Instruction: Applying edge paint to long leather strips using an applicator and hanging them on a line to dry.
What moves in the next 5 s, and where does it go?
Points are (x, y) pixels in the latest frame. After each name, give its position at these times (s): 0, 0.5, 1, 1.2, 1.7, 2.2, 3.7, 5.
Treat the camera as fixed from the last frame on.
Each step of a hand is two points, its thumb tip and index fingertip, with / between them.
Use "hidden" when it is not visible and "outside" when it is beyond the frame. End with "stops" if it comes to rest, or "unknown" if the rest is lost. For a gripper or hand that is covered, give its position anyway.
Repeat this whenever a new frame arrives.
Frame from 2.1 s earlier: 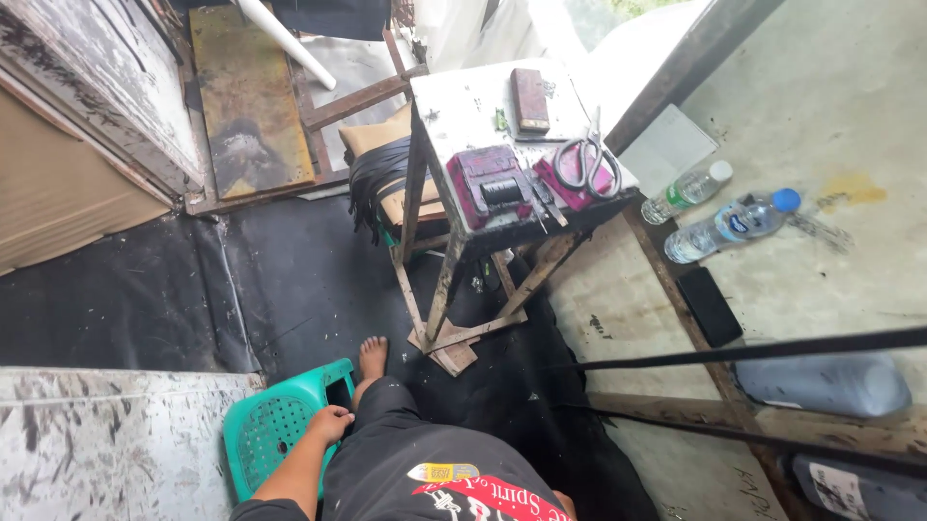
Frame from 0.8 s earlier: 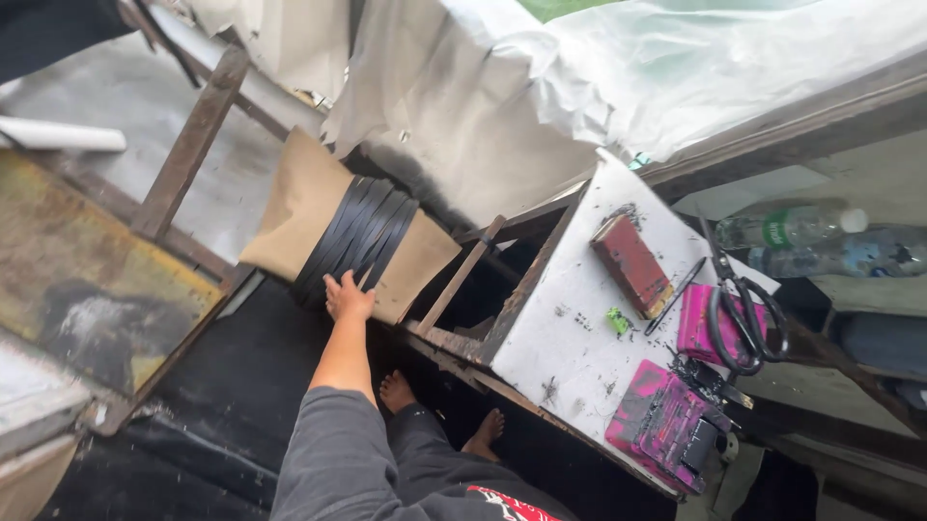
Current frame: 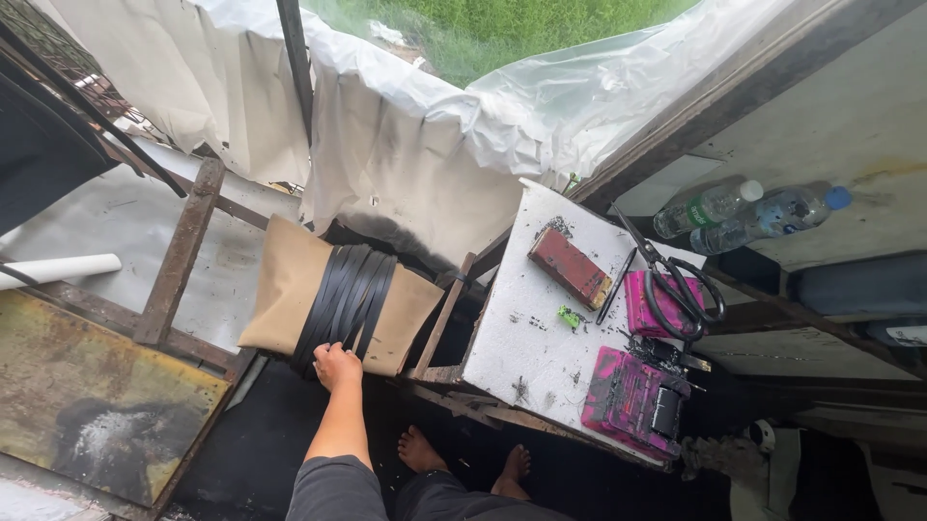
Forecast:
long black leather strip: (362, 301) (367, 307) (428, 380) (465, 432) (495, 466) (439, 442) (566, 519) (684, 504)
left hand: (348, 351)/(342, 346) (381, 353)/(384, 345) (462, 439)/(456, 417) (505, 467)/(501, 450) (441, 460)/(443, 449) (365, 427)/(370, 412) (486, 484)/(480, 443) (522, 488)/(525, 469)

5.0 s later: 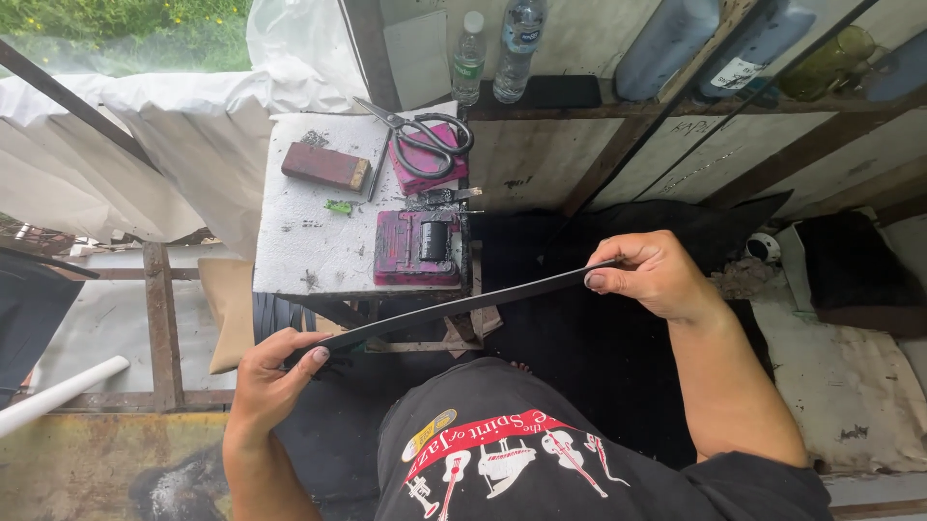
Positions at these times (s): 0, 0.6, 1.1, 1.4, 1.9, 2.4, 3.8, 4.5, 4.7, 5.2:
long black leather strip: (449, 307) (319, 277) (242, 219) (307, 178) (367, 212) (357, 216) (217, 221) (232, 244) (270, 244) (260, 247)
left hand: (322, 350)/(329, 338) (252, 305)/(250, 291) (188, 260)/(189, 247) (264, 220)/(263, 209) (330, 225)/(331, 213) (317, 225)/(320, 215) (168, 248)/(172, 235) (195, 262)/(188, 251) (259, 254)/(254, 235) (400, 242)/(405, 234)
right hand: (590, 281)/(587, 275) (541, 284)/(535, 279) (485, 251)/(474, 249) (466, 229)/(456, 222) (447, 228)/(444, 215) (435, 234)/(433, 227) (439, 231)/(420, 226) (436, 227)/(418, 236) stops

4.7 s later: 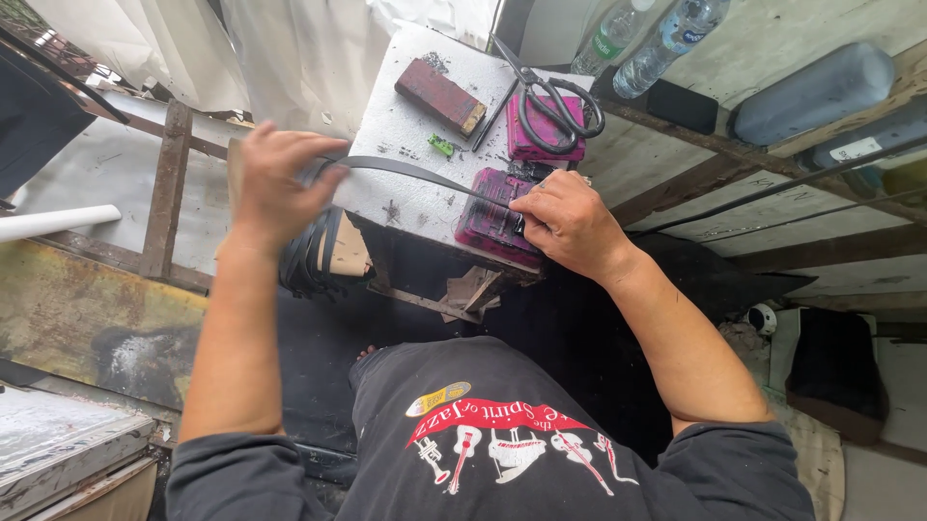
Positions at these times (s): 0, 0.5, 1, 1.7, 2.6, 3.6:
long black leather strip: (362, 162) (352, 162) (356, 163) (374, 168) (394, 172) (546, 224)
left hand: (343, 167)/(347, 146) (489, 207)/(500, 201) (500, 208)/(509, 204) (504, 208)/(515, 206) (503, 208)/(516, 206) (510, 211)/(513, 209)
right hand: (528, 208)/(515, 211) (530, 208)/(518, 211) (542, 213)/(533, 218) (586, 224)/(575, 229) (675, 257)/(668, 264) (775, 319)/(768, 317)

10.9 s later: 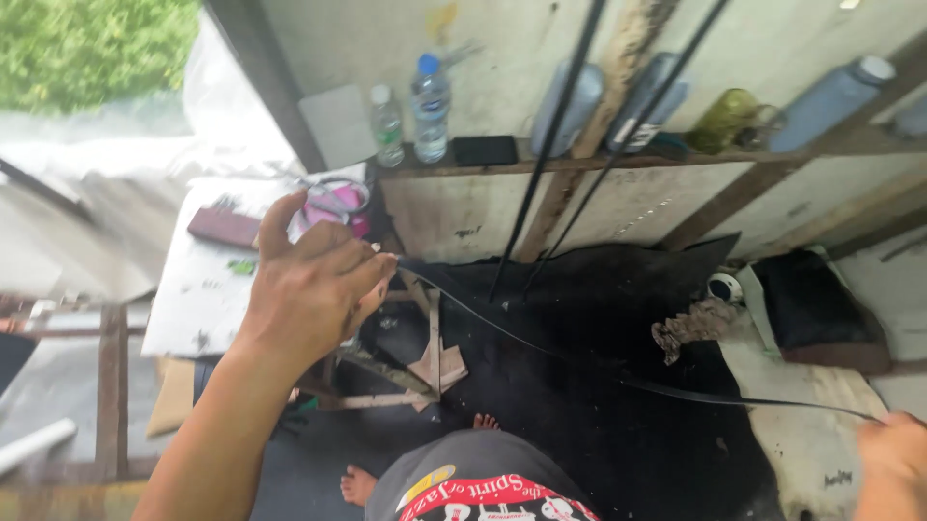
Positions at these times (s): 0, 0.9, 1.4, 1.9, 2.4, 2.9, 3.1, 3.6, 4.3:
long black leather strip: (608, 376) (606, 380) (775, 398) (869, 441) outside outside outside outside outside
left hand: (384, 262)/(387, 267) (758, 231)/(698, 256) outside outside outside outside outside outside unknown
right hand: (866, 426)/(864, 422) (731, 417)/(720, 414) outside outside outside outside outside outside outside

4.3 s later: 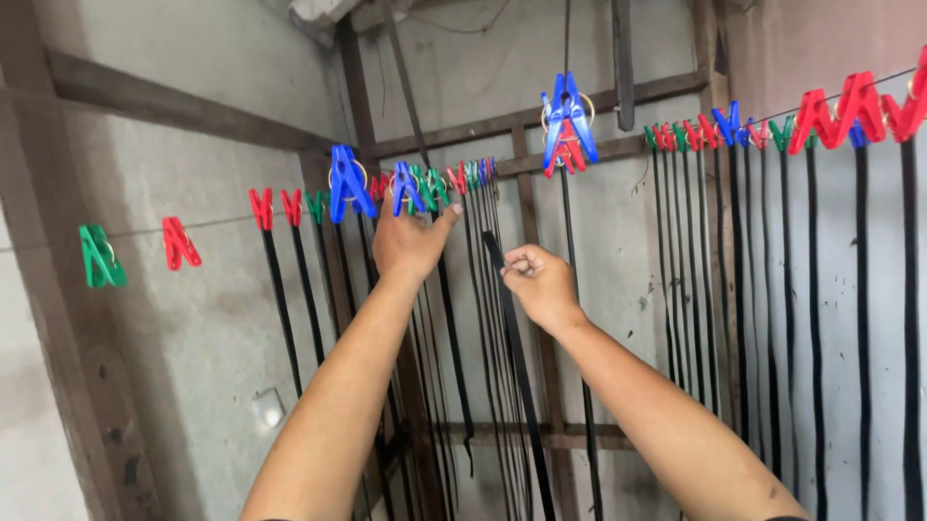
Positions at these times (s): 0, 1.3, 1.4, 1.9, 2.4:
long black leather strip: (526, 398) (526, 335) (522, 335) (503, 334) (487, 334)
left hand: (456, 218)/(412, 196) (415, 189)/(420, 180) (414, 188)/(419, 180) (405, 183)/(416, 180) (403, 197)/(422, 168)
right hand: (506, 273)/(504, 261) (500, 214)/(488, 199) (497, 213)/(484, 199) (481, 219)/(469, 205) (471, 229)/(460, 211)

